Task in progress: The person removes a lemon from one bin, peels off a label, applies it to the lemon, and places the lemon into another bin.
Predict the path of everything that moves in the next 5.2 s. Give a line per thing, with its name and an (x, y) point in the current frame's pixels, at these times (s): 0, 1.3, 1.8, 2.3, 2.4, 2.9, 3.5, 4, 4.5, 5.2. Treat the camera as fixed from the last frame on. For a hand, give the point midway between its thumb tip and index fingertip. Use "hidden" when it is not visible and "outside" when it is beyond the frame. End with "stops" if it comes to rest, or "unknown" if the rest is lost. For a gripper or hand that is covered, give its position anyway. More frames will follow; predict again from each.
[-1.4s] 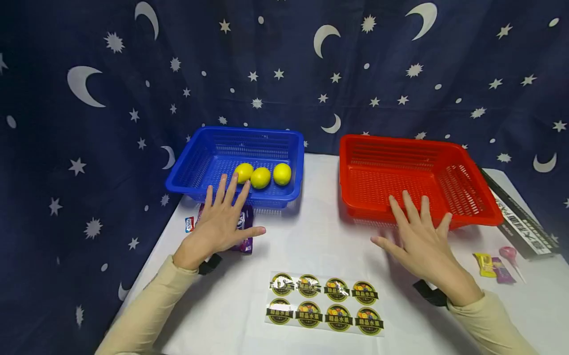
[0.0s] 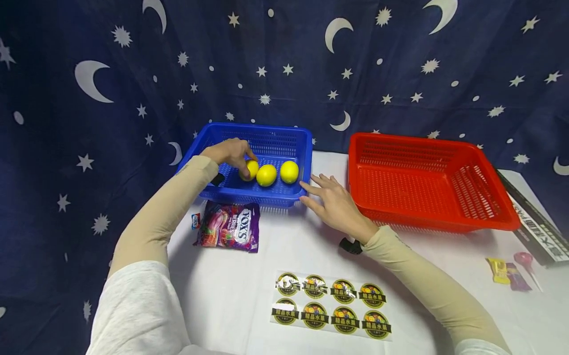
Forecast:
yellow lemon: (251, 171) (322, 241) (333, 241) (333, 241) (333, 241) (333, 241) (334, 239) (330, 238) stops
round black and gold label: (315, 286) (315, 286) (315, 286) (315, 287) (315, 289) (331, 242) (330, 230) (332, 228) (332, 229) (327, 228)
left hand: (254, 168) (326, 240) (307, 244) (320, 288) (319, 290) (330, 242) (330, 226) (331, 226) (331, 224) (327, 228)
right hand: (303, 191) (329, 238) (348, 268) (350, 294) (350, 294) (350, 248) (339, 236) (339, 233) (333, 234) (335, 230)

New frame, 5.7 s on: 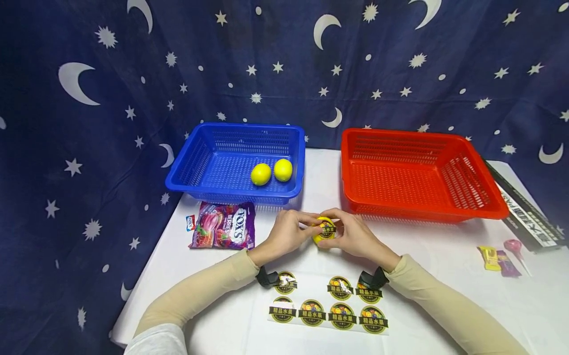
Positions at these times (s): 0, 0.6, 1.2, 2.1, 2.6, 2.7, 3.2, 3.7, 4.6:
yellow lemon: (324, 233) (383, 159) (360, 175) (366, 177) stops
yellow lemon: (260, 175) (260, 175) (260, 175) (260, 175) (262, 174) (262, 174) (263, 161) (309, 234) (320, 236)
round black and gold label: (326, 230) (385, 154) (360, 173) (369, 172) stops
left hand: (325, 225) (360, 192) (362, 195) (275, 155) (269, 172) (270, 174) (272, 162) (316, 233) (320, 235)
right hand: (322, 233) (382, 161) (361, 177) (305, 187) (292, 195) (292, 195) (299, 197) (327, 227) (333, 237)

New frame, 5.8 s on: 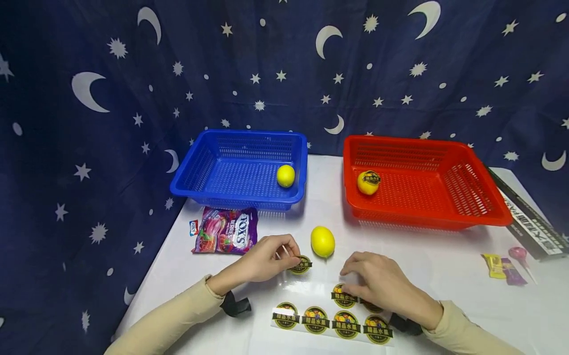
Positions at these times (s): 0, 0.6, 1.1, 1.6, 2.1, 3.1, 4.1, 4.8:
yellow lemon: (323, 242) (323, 243) (323, 244) (324, 244) (326, 243) (394, 189) stops
round black and gold label: (300, 264) (323, 235) (326, 237) (324, 235) (327, 238) (395, 183) (401, 182) (401, 182)
left hand: (301, 262) (322, 230) (326, 234) (324, 237) (327, 237) (359, 204) (333, 185) (288, 168)
right hand: (344, 282) (324, 242) (328, 238) (330, 238) (322, 246) (396, 188) (346, 186) (297, 194)

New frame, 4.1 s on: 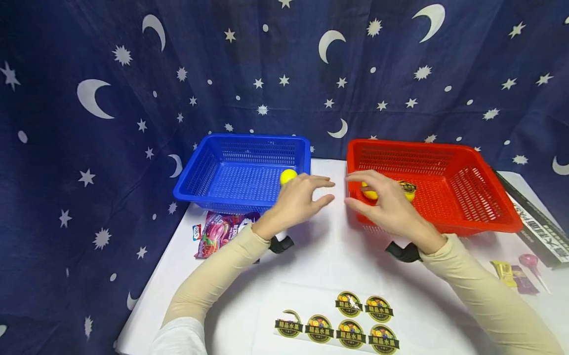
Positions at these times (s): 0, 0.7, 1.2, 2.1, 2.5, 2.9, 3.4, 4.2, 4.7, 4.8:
yellow lemon: (288, 177) (288, 177) (290, 181) (315, 236) (324, 250) (329, 249) stops
round black and gold label: (349, 304) (349, 304) (349, 304) (349, 304) (349, 304) (349, 304) (349, 304) (358, 308) (329, 242) (330, 242)
left hand: (336, 190) (291, 172) (295, 180) (319, 238) (332, 252) (329, 246) (350, 304) (360, 303) (331, 235) (331, 237)
right hand: (349, 190) (300, 199) (300, 200) (334, 246) (330, 247) (345, 249) (375, 310) (376, 311) (352, 254) (344, 249)

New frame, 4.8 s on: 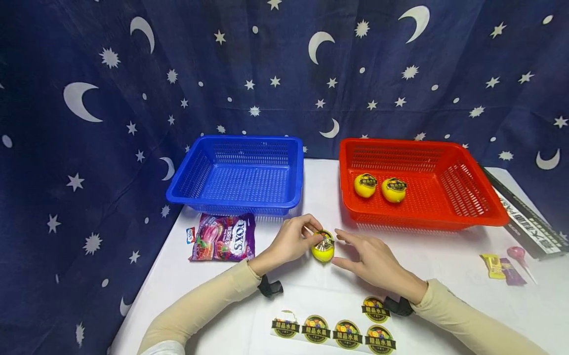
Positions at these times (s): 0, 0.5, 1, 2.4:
yellow lemon: (323, 249) (324, 248) (325, 249) (431, 177)
round black and gold label: (324, 241) (327, 240) (324, 240) (433, 172)
left hand: (324, 235) (327, 237) (321, 239) (358, 204)
right hand: (337, 248) (331, 242) (332, 242) (427, 176)

